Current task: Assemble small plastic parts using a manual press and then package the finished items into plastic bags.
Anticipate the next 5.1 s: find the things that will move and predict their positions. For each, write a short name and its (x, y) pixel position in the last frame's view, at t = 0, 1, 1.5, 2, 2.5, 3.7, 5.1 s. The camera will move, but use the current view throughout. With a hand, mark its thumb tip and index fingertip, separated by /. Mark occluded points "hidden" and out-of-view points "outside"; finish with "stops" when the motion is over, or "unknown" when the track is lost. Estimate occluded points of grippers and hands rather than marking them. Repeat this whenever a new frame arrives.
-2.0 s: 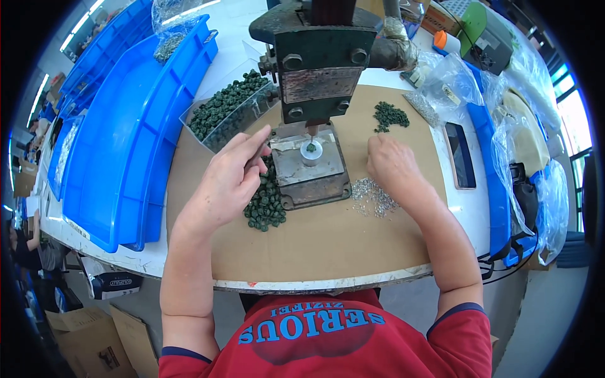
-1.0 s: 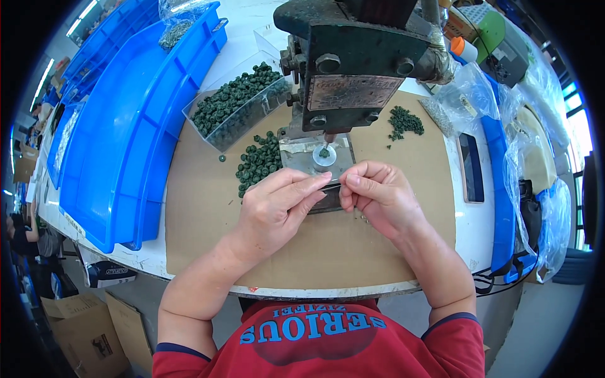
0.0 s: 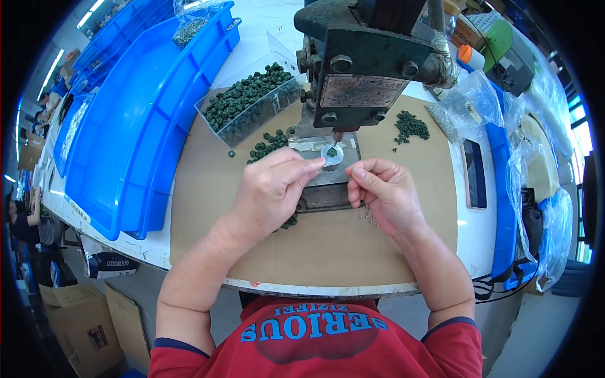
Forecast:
metal tweezers: hidden (233, 158) (231, 159) (235, 161) hidden hidden (171, 198)
metal press lever: (437, 16) (437, 16) (437, 16) (500, 79) (484, 46) (424, 8) hidden
bunch of green plastic parts: (269, 146) (269, 146) (269, 146) (269, 146) (269, 146) (269, 146) (255, 142)
left hand: (309, 175)/(324, 164) (301, 157)/(313, 150) (298, 158)/(302, 157) (306, 157)/(309, 157) (311, 148)/(315, 147) (244, 97)/(252, 89) (231, 128)/(219, 117)

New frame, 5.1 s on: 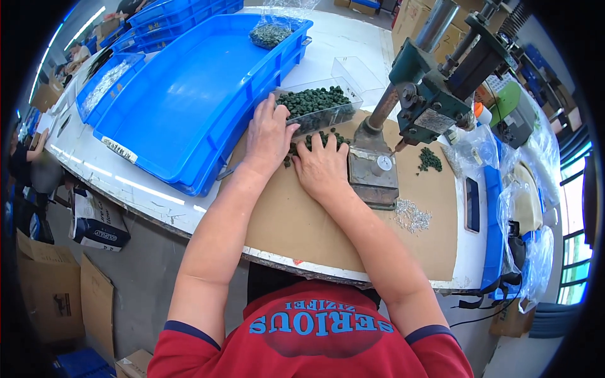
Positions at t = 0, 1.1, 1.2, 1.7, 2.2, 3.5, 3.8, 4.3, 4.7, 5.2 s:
bunch of green plastic parts: (321, 142) (330, 170) stops
left hand: (292, 128)/(287, 114) (301, 157)/(307, 136) (303, 158)/(308, 136) (319, 155)/(320, 132) (349, 141)/(345, 129) (297, 149)/(297, 130) (302, 151)/(303, 135) (299, 148)/(302, 134) (298, 149)/(301, 135) (319, 151)/(319, 130)
right hand: (298, 157)/(307, 145) (332, 77)/(330, 75) (331, 69)/(332, 67) (316, 79)/(323, 79) (324, 68)/(323, 70) (302, 163)/(305, 154) (312, 158)/(314, 157) (325, 71)/(318, 71) (305, 79)/(307, 80) (333, 78)/(321, 70)

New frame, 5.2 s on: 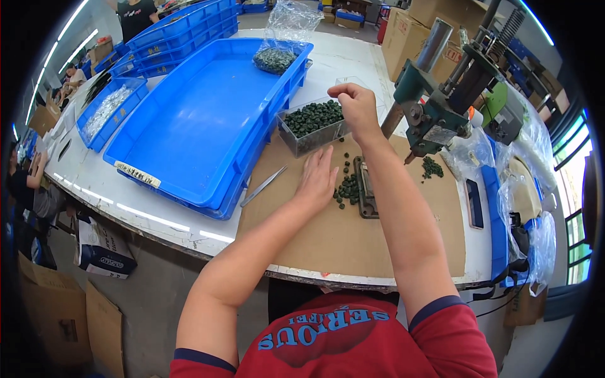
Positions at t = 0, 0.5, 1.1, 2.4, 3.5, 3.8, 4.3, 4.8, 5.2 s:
bunch of green plastic parts: (347, 189) (347, 189) (346, 210) (330, 211) (322, 209) (320, 196) (334, 202) (347, 207) (347, 207)
left hand: (331, 170)/(329, 150) (346, 147)/(346, 142) (339, 210)/(352, 197) (293, 216)/(307, 183) (296, 216)/(306, 186) (289, 211)/(299, 182) (296, 208)/(307, 185) (317, 213)/(319, 190) (319, 219)/(320, 192)
right hand: (341, 100)/(329, 93) (371, 180)/(355, 176) (384, 220)/(374, 207) (328, 247)/(343, 203) (313, 222)/(326, 185) (313, 206)/(317, 196) (320, 186)/(325, 186) (307, 91)/(306, 99) (288, 110)/(293, 110)

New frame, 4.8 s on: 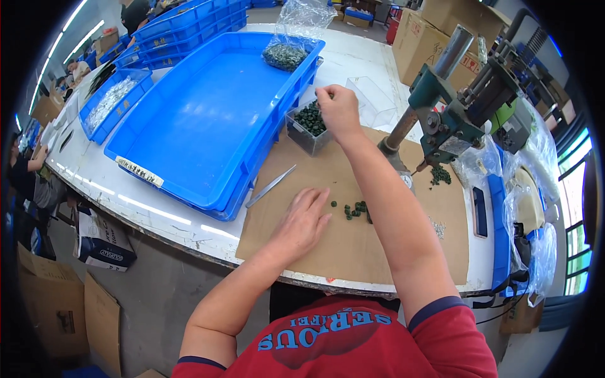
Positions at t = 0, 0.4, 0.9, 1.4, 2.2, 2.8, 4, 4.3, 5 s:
bunch of green plastic parts: (356, 211) (356, 211) (358, 207) (330, 216) hidden hidden hidden hidden hidden
left hand: (324, 216)/(327, 193) (326, 221)/(328, 195) (353, 219)/(359, 194) (325, 226)/(340, 211) (298, 216)/(301, 189) (305, 223)/(310, 194) (306, 229)/(318, 213) (308, 230)/(319, 217) (351, 236)/(358, 225)
right hand: (318, 90)/(317, 98) (298, 108)/(303, 108) (355, 160)/(349, 156) (346, 231)/(348, 206) (323, 213)/(332, 212) (328, 215)/(338, 217) (359, 67)/(363, 87) (337, 72)/(347, 88) (309, 130)/(320, 137)

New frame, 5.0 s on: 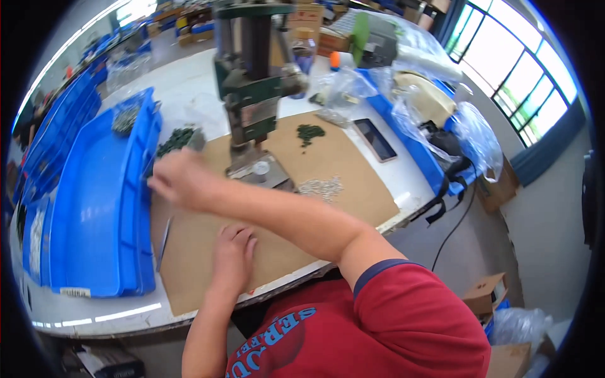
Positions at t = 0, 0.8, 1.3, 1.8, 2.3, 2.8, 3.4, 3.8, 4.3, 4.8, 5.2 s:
large clear plastic bag with label: (416, 113) (448, 113) (465, 120) (425, 153) (407, 181) (402, 189) (423, 190) (426, 191) (440, 195) (428, 205) (431, 197)
left hand: (254, 242)/(254, 228) (165, 149)/(169, 145) (171, 151)/(175, 147) (168, 171)/(171, 161) (332, 214)/(343, 195) (346, 218)/(355, 200) (337, 193)/(341, 167) (341, 190)/(348, 170) (370, 196)/(368, 173) (381, 190)/(373, 174) (396, 201)/(381, 175)
right hand: (156, 182)/(167, 181) (454, 89)/(450, 92) (493, 70)/(490, 70) (409, 198)/(409, 194) (369, 238)/(367, 223) (422, 193)/(417, 177) (460, 166)/(453, 141) unknown

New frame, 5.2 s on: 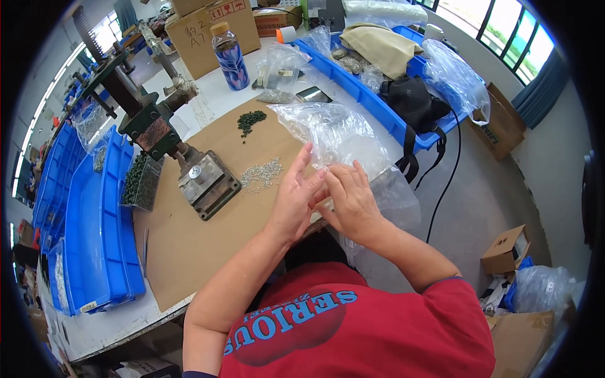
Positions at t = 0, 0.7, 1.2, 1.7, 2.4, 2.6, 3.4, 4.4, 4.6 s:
large clear plastic bag with label: (350, 161) (391, 165) (382, 169) (348, 117) (329, 115) (330, 120) (330, 166) (309, 240) (315, 229)
left hand: (324, 173)/(312, 147) (284, 176)/(268, 132) (296, 194)/(274, 143) (296, 185)/(281, 137) (323, 188)/(296, 143) (321, 188)/(295, 143) (289, 219)/(292, 195) (299, 223)/(305, 213) (310, 204)/(315, 204)
right hand: (325, 200)/(323, 174) (422, 133)/(407, 112) (408, 117)/(393, 107) (433, 106)/(404, 110) (358, 173)/(356, 166) (360, 171)/(358, 165) (344, 226)/(338, 209) (371, 83)/(361, 75) (372, 86)/(361, 78)

